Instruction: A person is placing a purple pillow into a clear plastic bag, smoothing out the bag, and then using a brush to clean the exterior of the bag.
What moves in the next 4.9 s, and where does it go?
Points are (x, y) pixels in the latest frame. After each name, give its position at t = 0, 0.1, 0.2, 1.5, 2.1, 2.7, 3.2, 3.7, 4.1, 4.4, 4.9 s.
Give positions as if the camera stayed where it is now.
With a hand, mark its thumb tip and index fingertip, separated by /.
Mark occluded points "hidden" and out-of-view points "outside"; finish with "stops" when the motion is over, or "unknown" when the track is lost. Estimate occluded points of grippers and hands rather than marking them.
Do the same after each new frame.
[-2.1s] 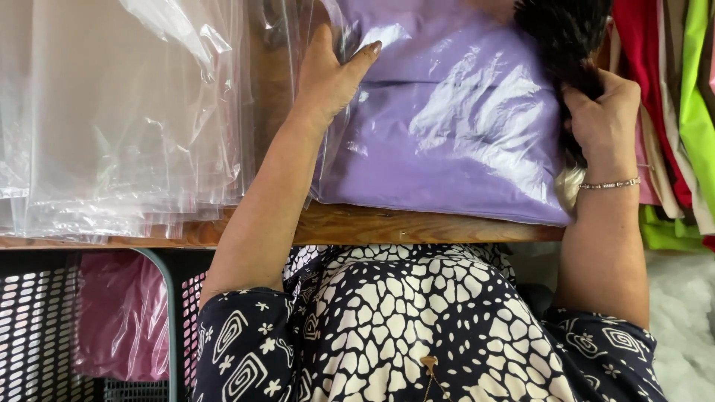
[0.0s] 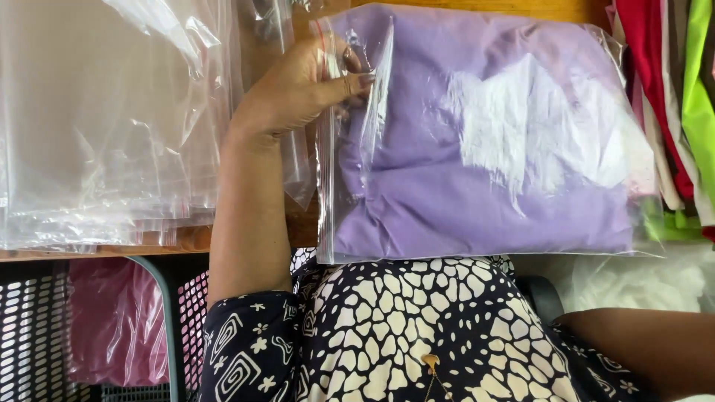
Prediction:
purple pillow in clear plastic bag: (480, 134) (483, 132) (463, 156) (474, 151) (441, 114) (437, 109) (438, 108) (440, 111) (456, 104) (464, 113) (445, 106)
dark feather duster: hidden (692, 181) (501, 113) (489, 112) (602, 50) (607, 43) (614, 44) (659, 94) stops
left hand: (372, 81)/(361, 72) (370, 65)/(355, 71) (371, 64)/(358, 67) (342, 71)/(333, 74) (308, 32)/(299, 30) (308, 29)/(298, 26) (315, 28)/(301, 29) (337, 71)/(327, 54) (357, 30)/outside (366, 12)/(380, 10) unknown

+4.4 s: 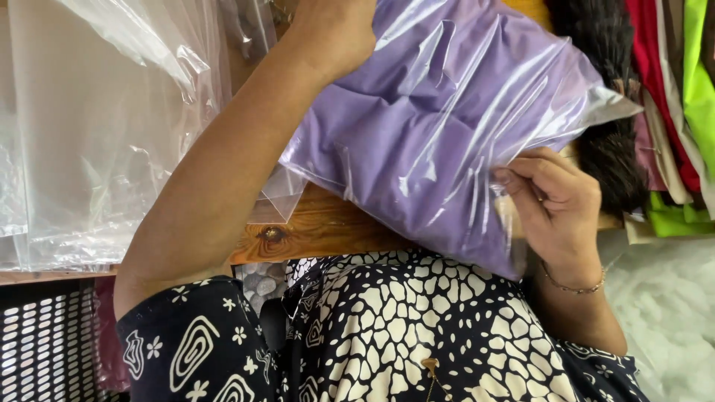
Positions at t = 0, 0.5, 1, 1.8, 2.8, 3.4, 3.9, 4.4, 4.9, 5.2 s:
purple pillow in clear plastic bag: (447, 117) (422, 113) (407, 119) (389, 127) (379, 156) (402, 153) (350, 125) (354, 140) (322, 106) (323, 102)
right hand: (494, 172)/(498, 171) (367, 228)/(349, 193) (462, 237)/(458, 220) (454, 174)/(451, 144) (554, 139)/(562, 125) (577, 174)/(575, 175) (513, 188)/(505, 200) (505, 154)/(494, 159) (496, 122)/(442, 113) (470, 138)/(462, 160)

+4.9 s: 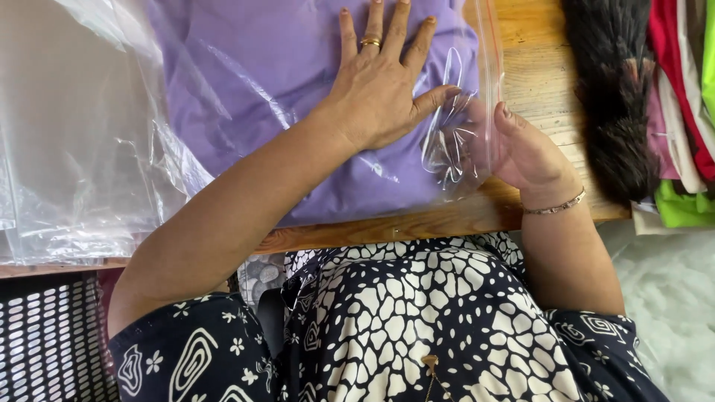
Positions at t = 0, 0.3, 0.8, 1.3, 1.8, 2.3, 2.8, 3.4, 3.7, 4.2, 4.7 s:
left hand: (456, 87)/(433, 16) (468, 92)/(449, 20) (461, 82)/(447, 29) (467, 96)/(447, 25) (470, 93)/(455, 17) (460, 99)/(448, 32) stops
right hand: (498, 110)/(441, 100) (471, 128)/(461, 152) (448, 138)/(445, 160) (449, 67)/(440, 66) (456, 68)/(440, 50) (454, 74)/(456, 73) (459, 72)/(460, 77) (459, 73)/(461, 78) (459, 74)/(461, 78) stops

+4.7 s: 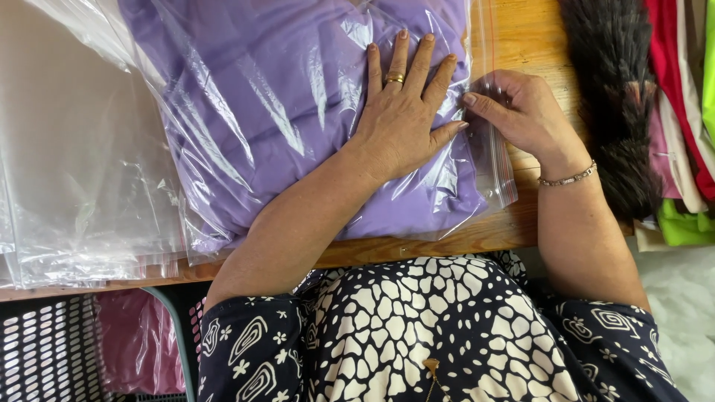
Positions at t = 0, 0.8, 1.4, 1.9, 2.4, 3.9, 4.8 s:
left hand: (466, 123)/(452, 55) (465, 125)/(452, 57) (469, 123)/(454, 51) (475, 120)/(457, 44) (458, 112)/(438, 48) stops
right hand: (466, 97)/(470, 103) (466, 98)/(472, 104) (492, 79)/(498, 78) (474, 98)/(476, 89) (482, 82)/(471, 100) (465, 108)/(460, 96) (463, 104)/(464, 74)

